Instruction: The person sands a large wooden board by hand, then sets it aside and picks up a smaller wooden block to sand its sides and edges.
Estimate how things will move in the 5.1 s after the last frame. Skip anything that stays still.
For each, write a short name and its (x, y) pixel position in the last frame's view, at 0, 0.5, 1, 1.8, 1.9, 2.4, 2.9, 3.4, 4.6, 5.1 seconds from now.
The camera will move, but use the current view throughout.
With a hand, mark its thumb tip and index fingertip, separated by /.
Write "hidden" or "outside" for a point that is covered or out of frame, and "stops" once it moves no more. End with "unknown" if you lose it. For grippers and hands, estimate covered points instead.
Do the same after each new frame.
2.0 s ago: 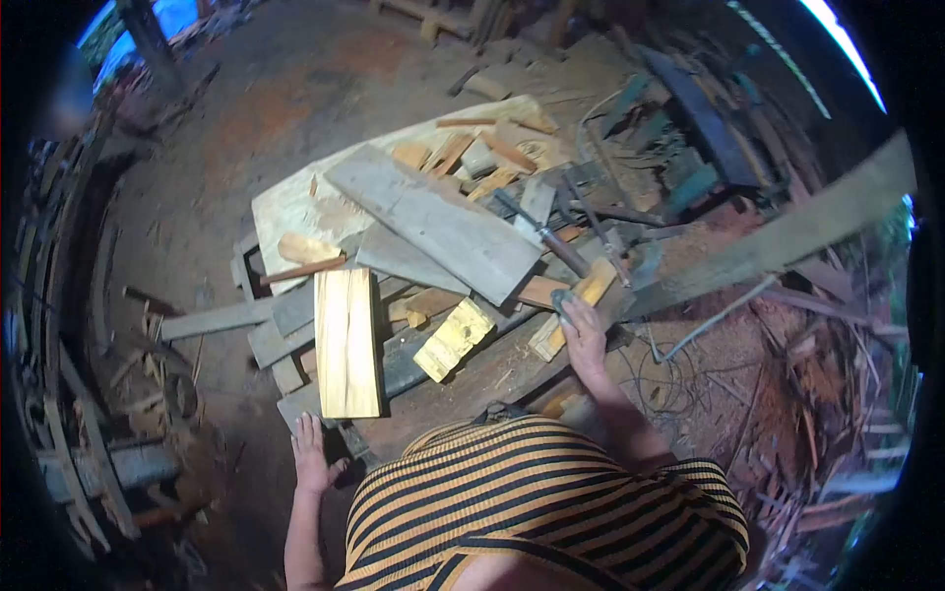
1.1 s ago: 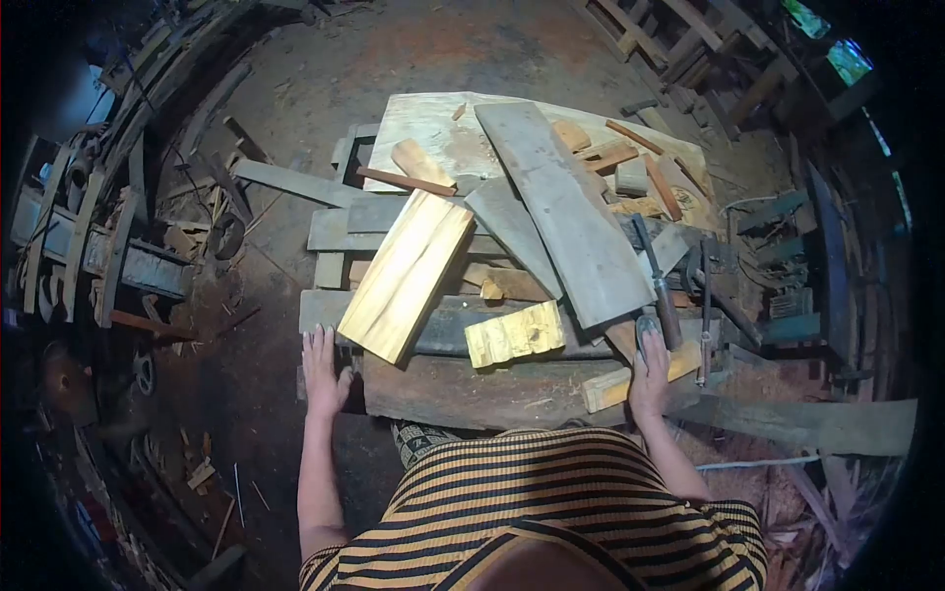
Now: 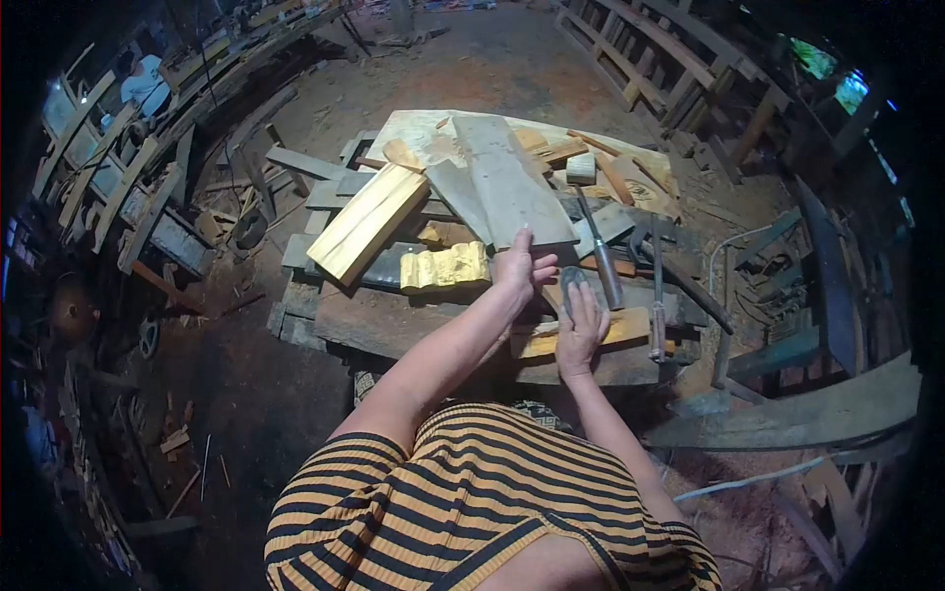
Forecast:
large grey wooden board: (509, 177) (473, 144) (425, 206) (445, 257) (447, 256) (435, 252) (446, 255) (445, 257) hidden (449, 253)
round grey sanding disc: (576, 290) (575, 292) (593, 221) (472, 219) (370, 260) (559, 183) (370, 263) (470, 223) (520, 211) (335, 273)
left hand: (529, 225)/(532, 239) (455, 155)/(452, 155) (311, 231)/(327, 220) (299, 271)/(338, 255) (294, 271)/(338, 251) (296, 266)/(335, 247) stops
right hand: (560, 309)/(570, 287) (559, 309)/(569, 288) (570, 243)/(571, 215) (467, 235)/(459, 220) (367, 289)/(356, 271) (540, 184)/(544, 177) (373, 296)/(354, 277) (460, 236)/(455, 225) (507, 225)/(504, 210) (334, 305)/(321, 283)

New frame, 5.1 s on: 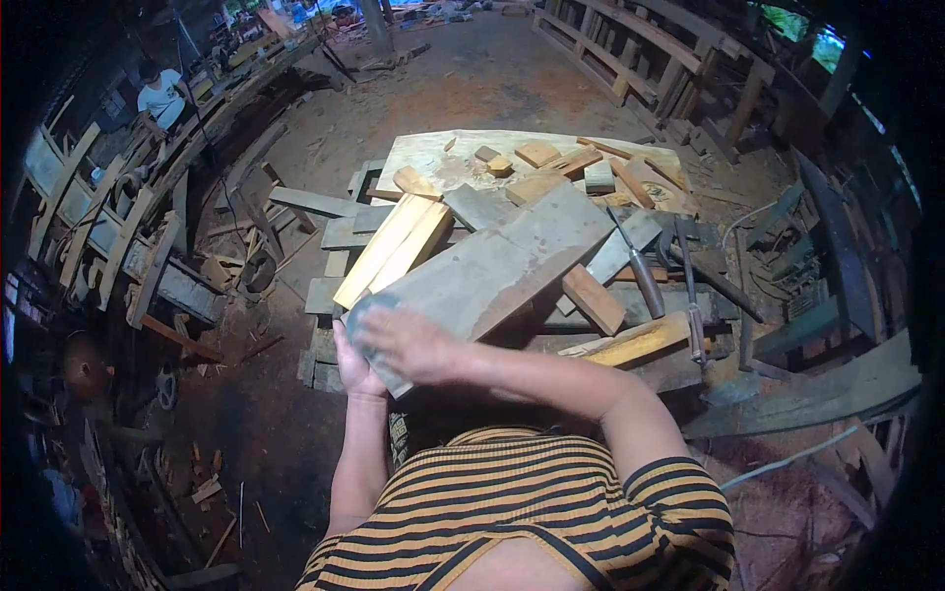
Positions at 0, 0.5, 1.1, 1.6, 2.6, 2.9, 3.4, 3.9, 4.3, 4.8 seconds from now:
round grey sanding disc: (376, 324) (581, 198) (528, 258) (409, 371) (473, 237) (581, 222) (531, 281) (431, 317) (563, 200) (410, 345)
right hand: (381, 357)/(363, 336) (565, 204)/(565, 192) (524, 276)/(517, 266) (412, 411)/(397, 388) (470, 257)/(460, 249) (565, 221)/(562, 213) (524, 306)/(514, 294) (428, 346)/(415, 332) (550, 210)/(544, 202) (410, 377)/(398, 365)

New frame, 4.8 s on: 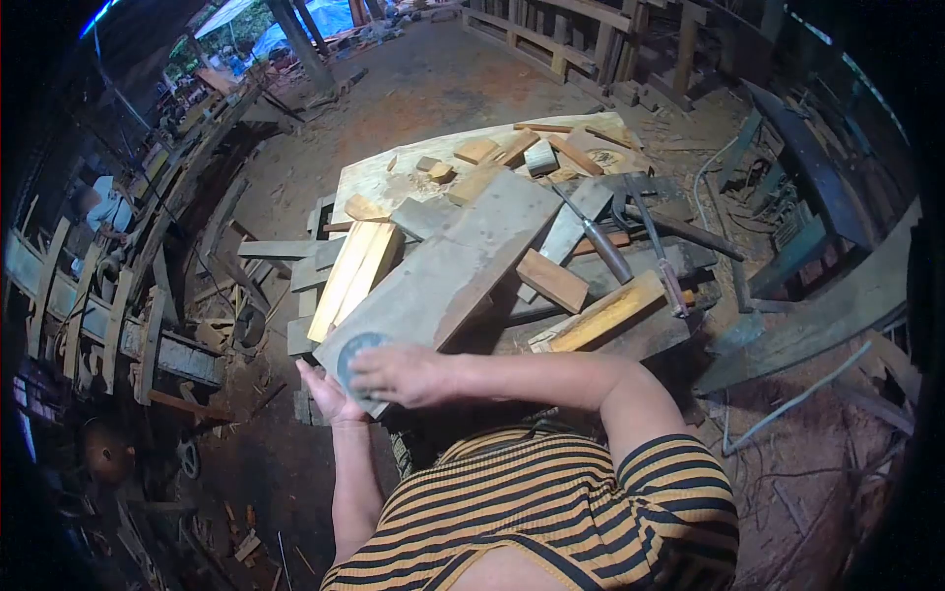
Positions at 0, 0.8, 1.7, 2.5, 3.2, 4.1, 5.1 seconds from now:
round grey sanding disc: (369, 365) (406, 363) (382, 282) (429, 315) (381, 358) (366, 342) (535, 219)
left hand: (298, 358)/(332, 328) (310, 347)/(329, 319) (301, 352)/(329, 322) (311, 348)/(331, 321) (313, 349)/(336, 323) (294, 351)/(332, 320) (330, 344)/(344, 323)
right hand: (375, 395)/(363, 386) (419, 397)/(398, 375) (394, 304)/(379, 293) (439, 344)/(421, 327) (396, 386)/(383, 373) (377, 370)/(361, 358) (528, 234)/(524, 219)

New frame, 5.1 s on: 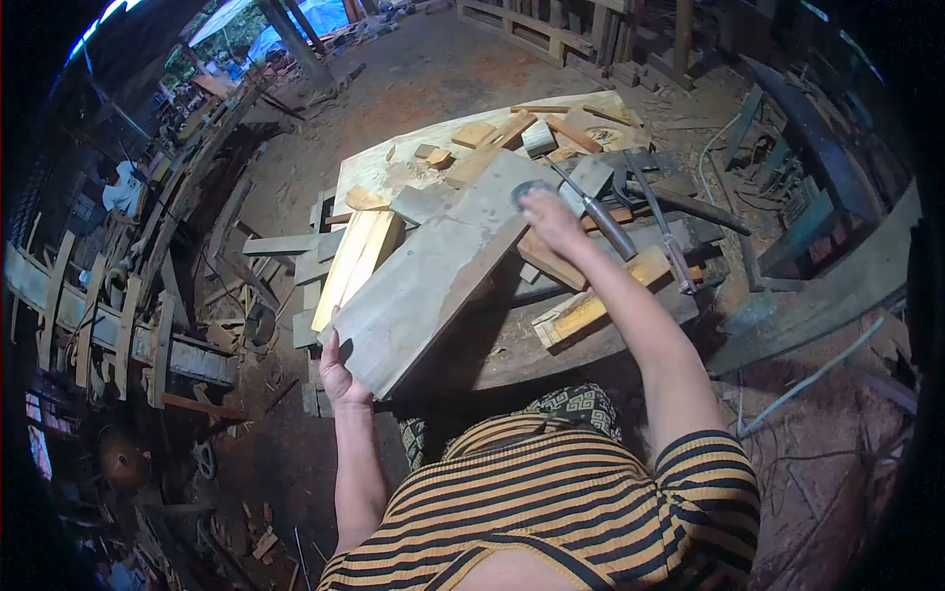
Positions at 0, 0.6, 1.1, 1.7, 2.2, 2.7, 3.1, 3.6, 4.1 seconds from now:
large grey wooden board: (447, 269) (444, 268) (446, 264) (442, 263) (444, 268) (456, 254) (448, 313) (444, 302) (454, 296)
round grey sanding disc: (533, 198) (474, 233) (368, 319) (504, 183) (521, 213) (629, 153) (554, 219) (498, 258) (528, 227)
left hand: (329, 332)/(344, 311) (342, 336)/(355, 322) (312, 338)/(346, 314) (325, 332)/(347, 311) (346, 339)/(354, 319) (356, 369)/(360, 323) (373, 399)/(316, 359) (323, 380)/(343, 353) (350, 374)/(350, 353)
right hand: (527, 213)/(522, 199) (474, 255)/(466, 245) (372, 350)/(356, 337) (494, 195)/(491, 189) (514, 226)/(512, 218) (625, 146)/(608, 143) (545, 231)/(542, 216) (492, 272)/(486, 263) (521, 244)/(511, 231)

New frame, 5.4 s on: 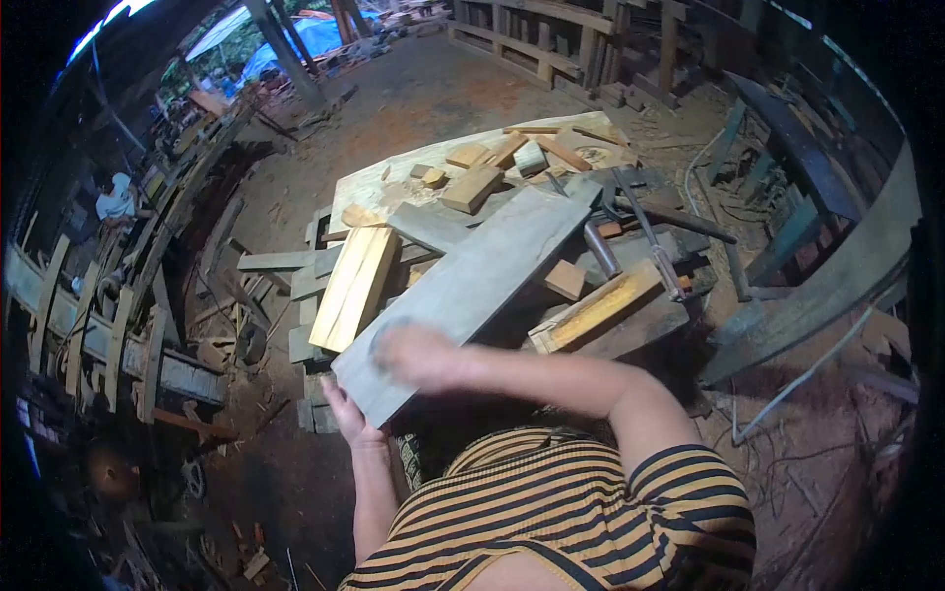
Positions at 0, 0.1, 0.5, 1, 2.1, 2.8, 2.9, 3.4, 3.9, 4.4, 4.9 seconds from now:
large grey wooden board: (461, 297) (461, 293) (458, 295) (458, 296) (451, 296) (466, 292) (468, 291) (481, 283) stops
round grey sanding disc: (399, 349) (393, 388) (576, 215) (425, 346) (539, 199) (561, 227) (580, 221) stops
left hand: (324, 375)/(353, 353) (320, 377)/(352, 354) (345, 372)/(357, 354) (341, 372)/(354, 354) (347, 372)/(352, 354) (349, 372)/(364, 357) (357, 369)/(365, 355) (371, 347)/(327, 333) (393, 334)/(365, 326) stops
right hand: (395, 373)/(388, 365) (388, 420)/(373, 401) (558, 225)/(557, 213) (430, 377)/(415, 364) (528, 206)/(520, 199) (547, 241)/(543, 227) (567, 236)/(565, 216) (571, 244)/(570, 220) stops

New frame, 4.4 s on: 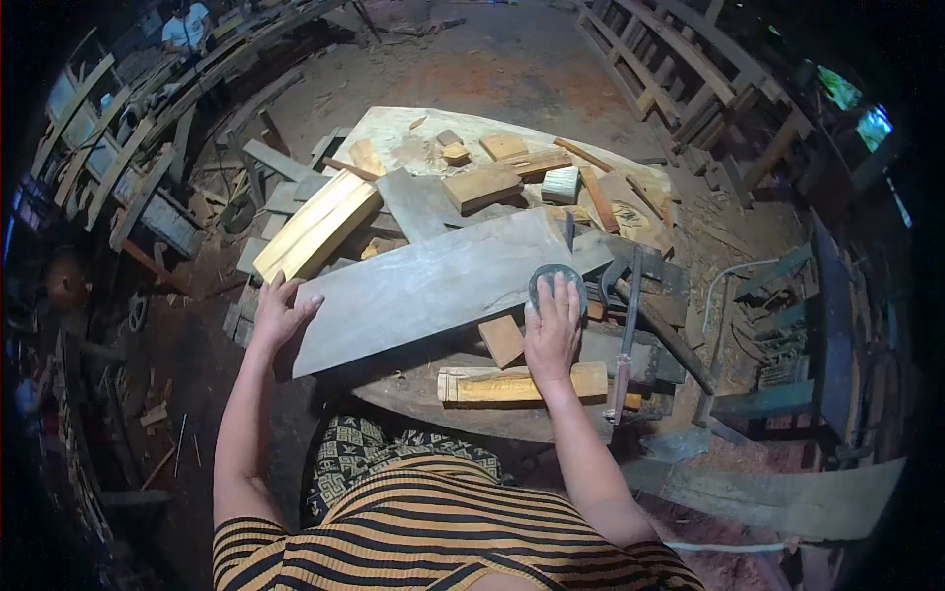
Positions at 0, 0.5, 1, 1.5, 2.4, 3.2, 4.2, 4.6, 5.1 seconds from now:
large grey wooden board: (433, 290) (433, 290) (433, 290) (433, 290) (412, 295) (406, 294) (402, 296) (400, 297) (413, 294)
round grey sanding disc: (557, 290) (559, 293) (559, 295) (550, 290) (551, 287) (307, 345) (535, 242) (541, 246) (310, 300)
left hand: (319, 304)/(300, 284) (319, 305)/(302, 287) (319, 304)/(299, 286) (310, 310)/(292, 279) (269, 323)/(280, 315) (259, 314)/(284, 301) unknown
right hand: (530, 309)/(544, 281) (532, 310)/(547, 282) (532, 309)/(546, 283) (528, 308)/(544, 280) (531, 306)/(547, 279) (305, 374)/(295, 345) (519, 253)/(529, 238) (522, 252)/(536, 235) (299, 324)/(298, 299)

